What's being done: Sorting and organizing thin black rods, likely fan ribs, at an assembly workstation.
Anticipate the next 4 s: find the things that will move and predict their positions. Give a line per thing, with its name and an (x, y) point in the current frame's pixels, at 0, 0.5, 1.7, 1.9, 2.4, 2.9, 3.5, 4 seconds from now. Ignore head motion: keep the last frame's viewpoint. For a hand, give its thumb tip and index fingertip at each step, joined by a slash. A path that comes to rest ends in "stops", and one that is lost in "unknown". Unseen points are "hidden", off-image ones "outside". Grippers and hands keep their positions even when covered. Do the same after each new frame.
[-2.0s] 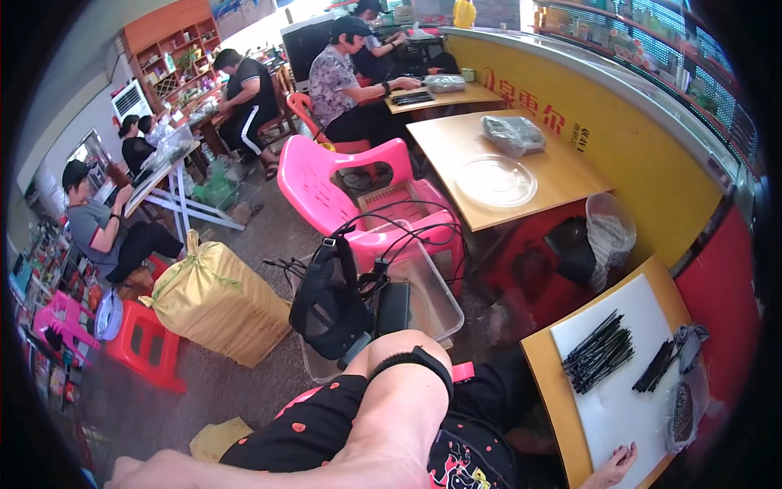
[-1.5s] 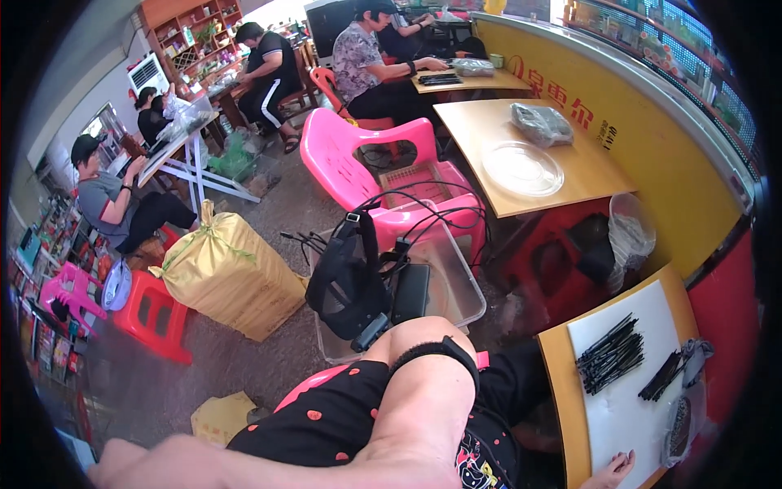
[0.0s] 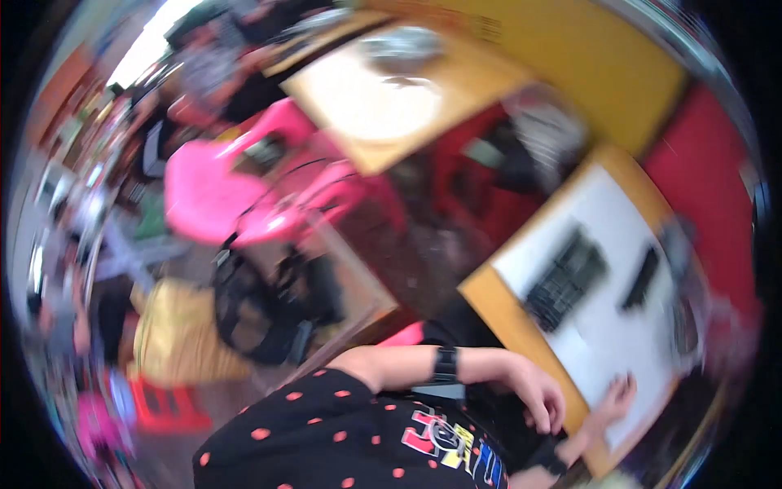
black hinged rib: hidden hidden (651, 302) (645, 320) (583, 337) (580, 354) (583, 362) (584, 360)
left hand: (541, 431)/(546, 431) (554, 385)/(560, 395) (563, 363)/(568, 373) (564, 364)/(564, 371) (560, 365)/(560, 368) (563, 359)/(565, 363) (564, 362)/(556, 368) (565, 360)/(556, 370)
right hand: (619, 380)/(626, 372) (631, 358)/(631, 355) (638, 322)/(640, 323) (629, 343)/(628, 340) (555, 380)/(549, 371) (562, 389)/(560, 387) (655, 385)/(653, 382) (681, 336)/(678, 345)

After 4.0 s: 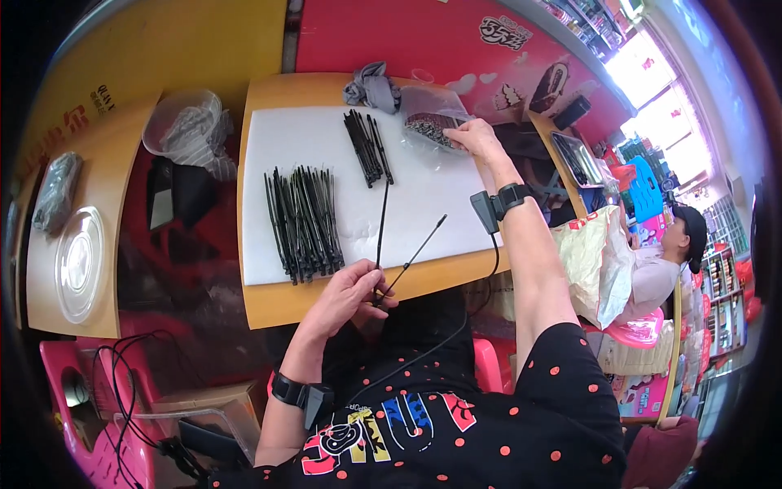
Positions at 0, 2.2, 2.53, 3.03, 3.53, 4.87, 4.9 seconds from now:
thin silver wire: hidden (450, 187) (437, 205) (431, 211) (426, 221) (432, 248) (432, 248)
left hand: (378, 268)/(384, 279) (378, 266)/(386, 269) (378, 264)/(388, 269) (377, 264)/(389, 264) (379, 265)/(389, 268) (395, 284)/(394, 286) (394, 284)/(393, 286)
right hand: (450, 136)/(455, 141) (437, 234)/(438, 228) (409, 252)/(408, 245) (408, 257)/(407, 251) (409, 257)/(407, 252) (422, 257)/(408, 254) (421, 258)/(408, 254)

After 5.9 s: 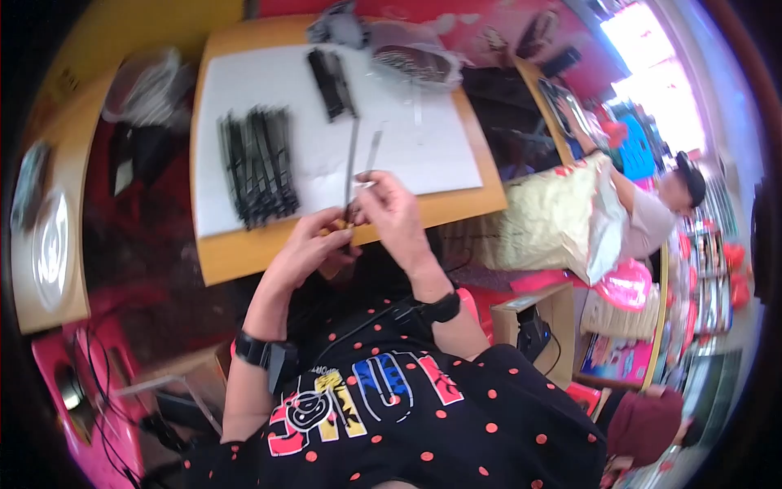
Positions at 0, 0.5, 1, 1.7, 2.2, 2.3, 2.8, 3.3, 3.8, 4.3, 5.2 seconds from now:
black hinged rib: (357, 178) (376, 193) (382, 173) (382, 175) (391, 173) (390, 172) (391, 166) (396, 161) (370, 185) (363, 186) (287, 154)
left hand: (351, 233)/(357, 225) (343, 227)/(349, 217) (350, 218)/(355, 211) (357, 208)/(364, 200) (359, 210)/(367, 201) (359, 210)/(367, 201) (362, 203)/(370, 197) (360, 207)/(368, 200) (346, 218)/(351, 214) (331, 217)/(334, 213) (361, 238)/(363, 237)
right hand: (355, 193)/(356, 182) (370, 190)/(372, 175) (376, 185)/(379, 163) (378, 173)/(389, 151) (386, 171)/(394, 149) (385, 170)/(394, 149) (386, 161)/(393, 143) (391, 158)/(398, 140) (369, 187)/(376, 162) (359, 190)/(371, 162) (273, 141)/(286, 144)

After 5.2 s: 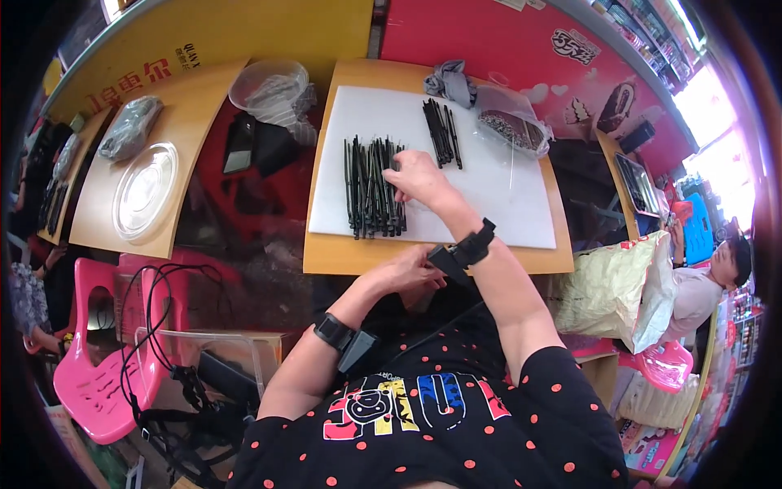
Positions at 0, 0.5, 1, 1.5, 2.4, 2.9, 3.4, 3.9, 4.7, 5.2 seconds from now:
black hinged rib: (453, 137) (452, 134) (483, 176) (443, 217) (463, 218) (444, 212) (445, 238) (449, 246) stops
left hand: (445, 269)/(446, 270) (443, 265)/(444, 270) (446, 253)/(448, 258) (443, 235)/(444, 237) (442, 231)/(446, 226) (441, 233)/(445, 232) (432, 231)/(442, 236) (434, 231)/(446, 236) stops
right hand: (389, 172)/(397, 177) (452, 157)/(460, 146) (478, 210)/(477, 210) (451, 266)/(451, 260) (510, 170)/(515, 166) (486, 209)/(484, 209) (472, 231)/(475, 226) (471, 233)/(471, 228) (462, 236)/(461, 232) (464, 233)/(465, 228)

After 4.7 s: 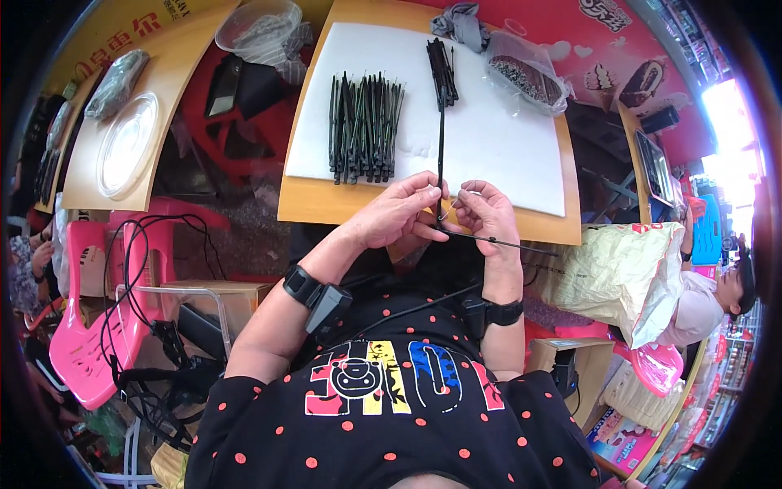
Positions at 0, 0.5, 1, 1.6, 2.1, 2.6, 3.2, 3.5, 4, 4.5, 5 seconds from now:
black hinged rib: (448, 196) (449, 194) (445, 190) (440, 181) (445, 197) (446, 188) (453, 179) (456, 179) (462, 178) stops
thin silver wire: (459, 197) (465, 195) (468, 186) (486, 156) (444, 132) (468, 153) (493, 178) (490, 177) hidden hidden hidden
left hand: (437, 186)/(447, 194) (437, 182)/(447, 193) (440, 200)/(441, 200) (437, 197)/(439, 194) (420, 180)/(419, 175) (437, 197)/(438, 195) (439, 206)/(439, 206) (439, 209)/(438, 210) (443, 212)/(441, 213) (439, 222)/(440, 219) (440, 222)/(445, 217)
right hand: (464, 190)/(464, 186) (466, 187)/(468, 182) (476, 185)/(477, 175) (475, 200)/(471, 193) (469, 211)/(466, 195) (475, 192)/(470, 178) (471, 194)/(464, 187) (475, 189)/(469, 184) (474, 187)/(470, 186) (465, 189)/(468, 186) (461, 188)/(461, 180)

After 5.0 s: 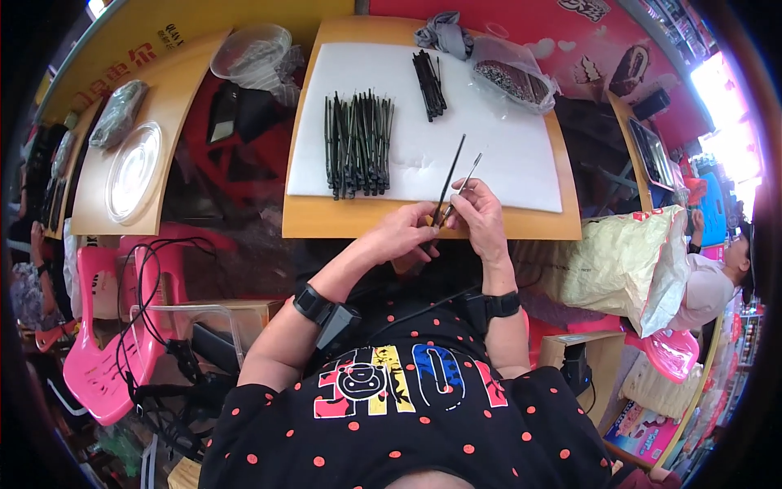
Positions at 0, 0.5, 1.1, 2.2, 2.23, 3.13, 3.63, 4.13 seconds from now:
black hinged rib: (452, 191) (442, 172) (348, 146) hidden hidden hidden hidden hidden
black hinged rib: hidden hidden hidden hidden hidden (456, 121) (427, 166) (436, 178)
left hand: (436, 230)/(441, 225) (426, 216)/(428, 199) (362, 146)/(351, 137) (427, 206)/(424, 209) (426, 204)/(422, 208) (426, 197)/(424, 201) (421, 189)/(424, 182) (432, 196)/(439, 201)
right hand: (453, 195)/(453, 187) (469, 184)/(460, 177) (468, 185)/(460, 178) (424, 104)/(430, 106) (423, 103)/(430, 105) (456, 157)/(455, 158) (449, 210)/(448, 207) (461, 219)/(458, 218)

